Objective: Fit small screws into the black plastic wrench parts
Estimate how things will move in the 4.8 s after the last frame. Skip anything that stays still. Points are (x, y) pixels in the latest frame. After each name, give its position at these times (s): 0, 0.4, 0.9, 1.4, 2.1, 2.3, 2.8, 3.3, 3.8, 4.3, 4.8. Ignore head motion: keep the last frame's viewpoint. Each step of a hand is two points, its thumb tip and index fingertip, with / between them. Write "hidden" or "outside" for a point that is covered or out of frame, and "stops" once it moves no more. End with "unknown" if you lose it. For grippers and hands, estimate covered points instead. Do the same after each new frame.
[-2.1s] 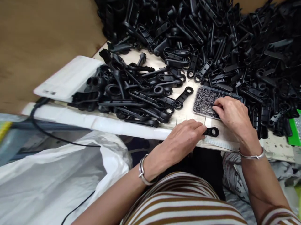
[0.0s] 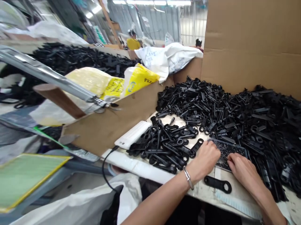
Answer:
left hand: (215, 155)/(215, 160) (218, 159)/(217, 162) (214, 150)/(216, 156) (221, 154)/(224, 153) (232, 177)/(228, 170) (232, 179)/(228, 169) (231, 181)/(227, 170) (229, 182)/(229, 171) (228, 184)/(230, 175) (231, 185)/(230, 172) (231, 186)/(230, 174)
right hand: (231, 160)/(229, 164) (235, 161)/(233, 164) (231, 161)/(231, 159) (233, 164)/(233, 160) (231, 177)/(233, 171) (231, 179)/(234, 173) (233, 182)/(233, 177) (234, 184)/(230, 179) (232, 184)/(229, 180) (232, 184)/(230, 183) (232, 185)/(231, 182)

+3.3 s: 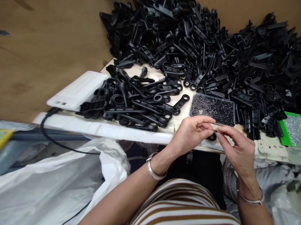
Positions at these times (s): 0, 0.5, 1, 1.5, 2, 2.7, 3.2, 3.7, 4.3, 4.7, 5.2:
left hand: (215, 133)/(216, 124) (214, 134)/(217, 127) (217, 135)/(217, 125) (218, 136)/(217, 126) (214, 137)/(216, 128) (209, 134)/(217, 131) (210, 135)/(217, 130) (210, 134)/(216, 128) (209, 134)/(216, 128) (209, 135)/(215, 130) (208, 138)/(216, 139)
right hand: (219, 134)/(216, 130) (217, 134)/(215, 131) (218, 134)/(216, 134) (217, 135)/(217, 133) (217, 136)/(216, 134) (218, 137)/(214, 135) (217, 137)/(215, 136) (218, 137)/(216, 137) (219, 137)/(216, 138) (218, 138)/(215, 139) (217, 140)/(214, 141)

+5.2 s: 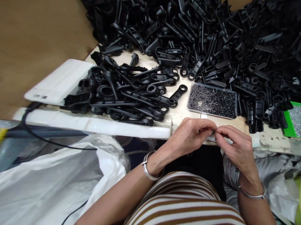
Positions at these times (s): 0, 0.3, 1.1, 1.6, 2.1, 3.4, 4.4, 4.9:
black plastic wrench part: (213, 131) (213, 131) (213, 131) (213, 131) hidden (207, 131) stops
left hand: (208, 131)/(217, 132) (211, 129)/(219, 129) (221, 131)/(215, 123) (221, 132)/(214, 125) (216, 131)/(218, 130) (199, 133)/(206, 131) stops
right hand: (218, 133)/(214, 134) (220, 131)/(219, 132) (219, 131)/(218, 132) (218, 130)/(215, 131) (218, 130)/(215, 131) (213, 134)/(211, 140) (215, 132)/(214, 138) (216, 134)/(214, 138)

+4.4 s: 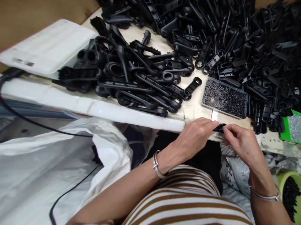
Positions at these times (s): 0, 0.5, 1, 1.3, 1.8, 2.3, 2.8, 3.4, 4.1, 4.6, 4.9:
black plastic wrench part: (218, 128) (218, 128) (218, 129) (225, 128) (224, 128) (280, 119) (272, 115) (279, 118) stops
black plastic wrench part: (191, 88) (191, 88) (191, 88) (191, 88) (191, 88) (191, 88) (191, 88) (203, 97) (219, 126) stops
left hand: (211, 129)/(218, 127) (211, 129)/(217, 128) (212, 131)/(217, 128) (219, 133)/(224, 133) (220, 137)/(227, 136) (221, 137)/(231, 137) (194, 101)/(199, 105) (202, 100)/(207, 99) (213, 130)/(214, 131) stops
right hand: (225, 130)/(222, 136) (225, 132)/(222, 136) (229, 130)/(226, 127) (231, 132)/(233, 122) (229, 128)/(228, 122) (286, 117)/(287, 107) (279, 108)/(285, 101) (279, 119)/(282, 111) (227, 132)/(222, 128) (224, 134)/(221, 135) (223, 133)/(220, 134)

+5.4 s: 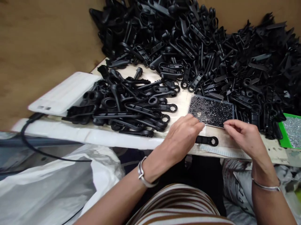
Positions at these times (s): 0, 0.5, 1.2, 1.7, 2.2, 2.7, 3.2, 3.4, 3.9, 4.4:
left hand: (197, 128)/(198, 135) (197, 114)/(199, 121) (198, 112)/(204, 116) (212, 125)/(212, 118) (213, 129)/(213, 120) (214, 130)/(214, 122) (212, 132)/(215, 125) (209, 133)/(215, 129) (214, 136)/(219, 133) (207, 142)/(214, 137)
right hand: (225, 127)/(222, 128) (216, 117)/(214, 120) (218, 119)/(218, 117) (216, 125)/(216, 122) (213, 130)/(214, 126) (215, 133)/(216, 130) (217, 135)/(213, 135) (215, 136)/(212, 138) (219, 137)/(216, 139) (221, 142)/(219, 142)

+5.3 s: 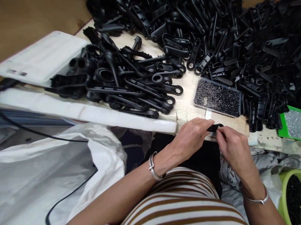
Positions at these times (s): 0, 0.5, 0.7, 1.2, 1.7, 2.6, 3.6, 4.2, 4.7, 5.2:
black plastic wrench part: (214, 128) (212, 128) (212, 127) (214, 130) (215, 130) (225, 130) outside outside stops
black plastic wrench part: (167, 89) (167, 89) (167, 89) (167, 89) (167, 89) (167, 89) (167, 89) (172, 88) (172, 81) (211, 125)
left hand: (206, 131)/(213, 125) (207, 132)/(213, 128) (207, 132)/(214, 128) (207, 132)/(213, 127) (208, 132)/(214, 129) (213, 136)/(219, 134) (187, 125)/(195, 127) (175, 89)/(179, 93) (172, 86)/(179, 81) (205, 125)/(208, 128)
right hand: (220, 132)/(217, 136) (221, 131)/(219, 138) (220, 131)/(218, 137) (219, 129)/(219, 137) (219, 132)/(219, 137) (222, 129)/(225, 123) (289, 102)/(294, 95) unknown

